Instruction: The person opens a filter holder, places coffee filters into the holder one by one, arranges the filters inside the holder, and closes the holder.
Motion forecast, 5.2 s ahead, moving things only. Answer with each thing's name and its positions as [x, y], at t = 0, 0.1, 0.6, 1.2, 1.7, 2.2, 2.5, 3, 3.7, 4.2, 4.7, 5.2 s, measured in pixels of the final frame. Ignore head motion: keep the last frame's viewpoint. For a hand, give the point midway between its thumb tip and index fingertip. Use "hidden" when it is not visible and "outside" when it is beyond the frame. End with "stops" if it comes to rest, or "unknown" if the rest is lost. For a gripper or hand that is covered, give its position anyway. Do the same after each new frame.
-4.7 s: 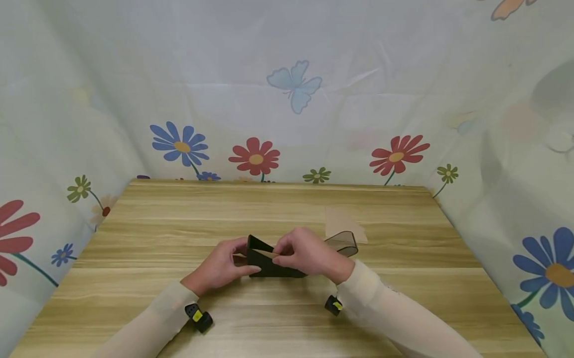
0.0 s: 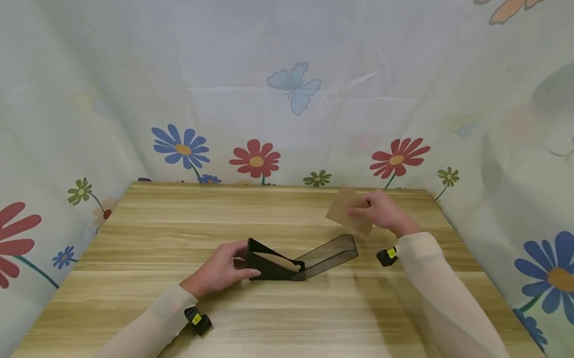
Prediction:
brown paper coffee filter: [348, 211] [348, 208] [338, 207] [300, 223] [286, 240] [281, 246] [278, 248] [272, 251] [269, 250] [274, 253] [274, 256] [274, 257]
right hand: [351, 212] [350, 209] [342, 206] [315, 224] [300, 238] [296, 244] [293, 249] [288, 255] [288, 256] [280, 251] [279, 253] [275, 254]

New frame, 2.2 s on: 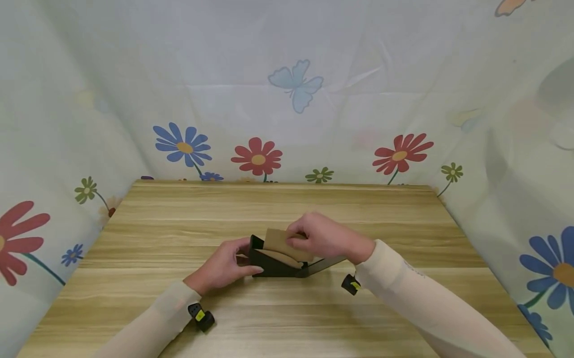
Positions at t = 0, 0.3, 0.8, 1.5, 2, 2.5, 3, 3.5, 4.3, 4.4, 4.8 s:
brown paper coffee filter: [283, 245] [281, 247] [275, 249] [272, 248] [277, 251] [277, 254] [277, 255] [272, 255] [280, 256] stops
right hand: [298, 243] [296, 247] [290, 253] [290, 254] [283, 249] [282, 251] [278, 252] [279, 257] [313, 234] [317, 234] [336, 238]

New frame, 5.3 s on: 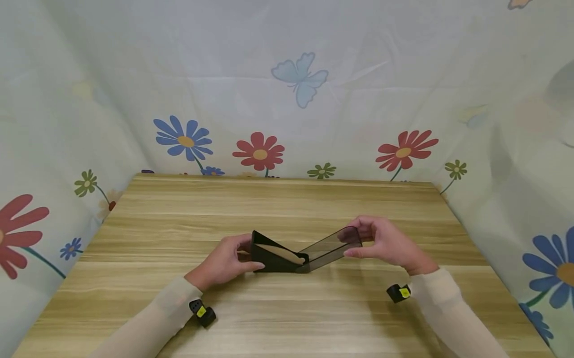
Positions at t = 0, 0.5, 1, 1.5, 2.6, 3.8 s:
black filter holder with translucent hinged lid: [280, 261] [279, 261] [279, 259] [279, 256] [276, 252] [285, 245]
right hand: [346, 242] [323, 237] [299, 239] [286, 242] [274, 246] [298, 252]

